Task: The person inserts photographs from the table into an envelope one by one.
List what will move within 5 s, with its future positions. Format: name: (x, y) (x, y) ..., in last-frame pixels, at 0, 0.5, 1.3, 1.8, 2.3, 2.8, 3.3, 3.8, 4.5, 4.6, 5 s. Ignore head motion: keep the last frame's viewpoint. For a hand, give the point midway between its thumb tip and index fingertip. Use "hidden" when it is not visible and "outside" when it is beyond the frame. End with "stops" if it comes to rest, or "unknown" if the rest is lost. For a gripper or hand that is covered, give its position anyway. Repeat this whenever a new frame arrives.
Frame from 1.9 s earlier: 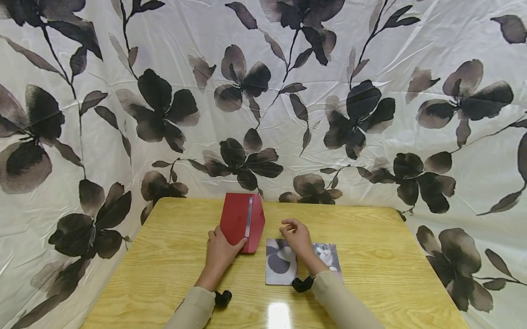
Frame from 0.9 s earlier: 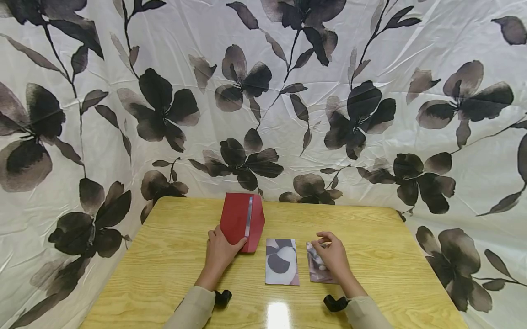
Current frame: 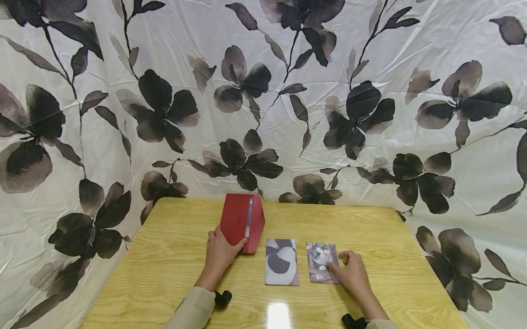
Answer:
cat photograph: (323, 262) (323, 263) (322, 263) (319, 255) (311, 238) (291, 225) (275, 219) (266, 217) (258, 216) stops
right hand: (325, 258) (323, 264) (327, 262) (326, 255) (316, 237) (296, 225) (282, 220) (272, 218) (261, 217) (259, 217) (256, 216)

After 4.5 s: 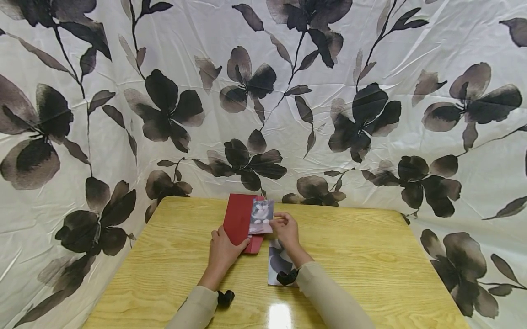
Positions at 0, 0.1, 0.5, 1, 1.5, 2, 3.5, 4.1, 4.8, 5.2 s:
right hand: (264, 217) (262, 217) (259, 217) (253, 217) (251, 219) (247, 219) (272, 227) (286, 239) (291, 257) (287, 262)

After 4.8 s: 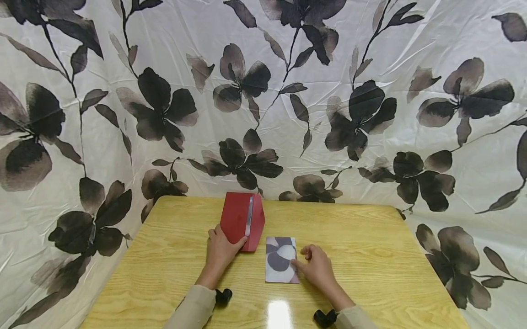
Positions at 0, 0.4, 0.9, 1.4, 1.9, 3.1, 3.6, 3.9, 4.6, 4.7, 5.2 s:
gray and white patterned photograph: (282, 260) (282, 260) (281, 261) (280, 260) (280, 260) (281, 257) (281, 234) (276, 226) (264, 217) stops
right hand: (288, 256) (285, 260) (282, 263) (283, 262) (281, 261) (285, 253) (287, 236) (281, 229) (269, 221) (268, 221) (264, 220)

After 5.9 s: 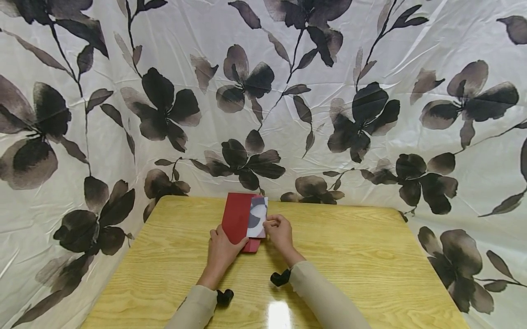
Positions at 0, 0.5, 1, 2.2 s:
right hand: (258, 221) (253, 220) (249, 220) (245, 222)

